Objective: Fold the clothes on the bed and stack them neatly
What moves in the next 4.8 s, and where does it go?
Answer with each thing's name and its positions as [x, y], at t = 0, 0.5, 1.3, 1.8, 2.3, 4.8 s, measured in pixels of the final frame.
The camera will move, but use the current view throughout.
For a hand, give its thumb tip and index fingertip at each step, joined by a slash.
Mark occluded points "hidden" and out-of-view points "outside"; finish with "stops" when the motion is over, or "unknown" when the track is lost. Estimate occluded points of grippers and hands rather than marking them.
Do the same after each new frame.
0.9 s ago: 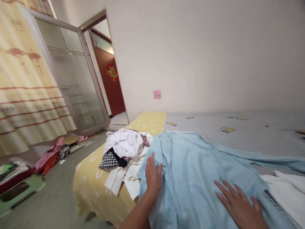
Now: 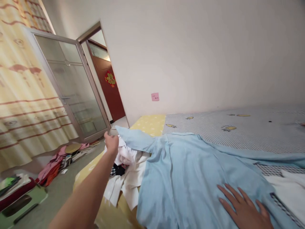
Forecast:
light blue shirt: [194, 186] [191, 189] [191, 189] [191, 189] [191, 189] [189, 166]

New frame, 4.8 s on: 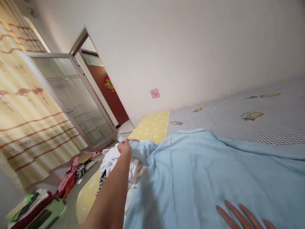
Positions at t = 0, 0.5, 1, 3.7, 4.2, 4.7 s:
light blue shirt: [203, 181] [201, 180] [223, 187] [250, 204] [234, 188] [234, 180]
left hand: [128, 138]/[128, 142] [129, 141]/[129, 144] outside outside outside [188, 165]/[184, 155]

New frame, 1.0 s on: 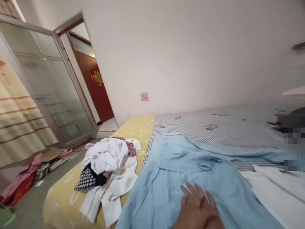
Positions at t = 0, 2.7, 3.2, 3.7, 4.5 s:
light blue shirt: [188, 179] [198, 190] [192, 180] [191, 169] [182, 166]
left hand: outside/[215, 211] outside/[161, 207] [167, 213]/[174, 202] [165, 161]/[164, 152] [167, 162]/[166, 156]
right hand: [187, 206]/[179, 191] [193, 134]/[195, 132] [206, 140]/[207, 141] [220, 149]/[224, 149] [163, 137]/[163, 138]

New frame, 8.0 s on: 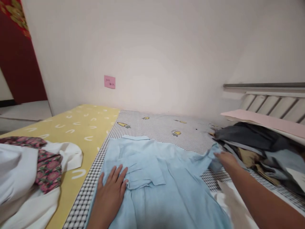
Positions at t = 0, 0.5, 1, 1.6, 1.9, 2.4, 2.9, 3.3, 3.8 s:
light blue shirt: hidden [145, 186] outside outside outside outside [139, 222] [139, 222] [147, 201]
left hand: [124, 181]/[127, 169] [124, 182]/[127, 171] [125, 182]/[125, 181] outside outside outside outside [98, 181]/[105, 166] [76, 131]/[72, 141]

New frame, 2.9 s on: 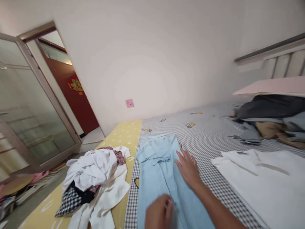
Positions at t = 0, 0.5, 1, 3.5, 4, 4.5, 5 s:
light blue shirt: [167, 181] [167, 181] [162, 159] [171, 206] [173, 214] [175, 223] [171, 207]
left hand: [169, 204]/[173, 205] [141, 161]/[142, 154] [125, 138]/[124, 142] outside unknown
right hand: [177, 159]/[177, 152] [173, 169]/[173, 161] [173, 168]/[172, 160] outside/[210, 226] unknown

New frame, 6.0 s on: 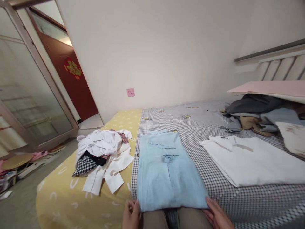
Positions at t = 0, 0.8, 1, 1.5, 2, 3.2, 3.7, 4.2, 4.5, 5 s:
light blue shirt: [168, 172] [169, 170] [168, 171] [169, 172] [168, 172] [171, 175] [168, 170] [166, 165] [162, 160] [162, 159]
left hand: [140, 198]/[135, 208] [147, 198]/[146, 200] [145, 197]/[147, 201] [143, 200]/[145, 202] [145, 200]/[148, 205] [145, 199]/[143, 208] unknown
right hand: [206, 196]/[202, 195] [202, 199]/[209, 197] [204, 194]/[204, 200] [204, 195]/[203, 194] [204, 196]/[204, 197] [208, 201]/[218, 214] unknown

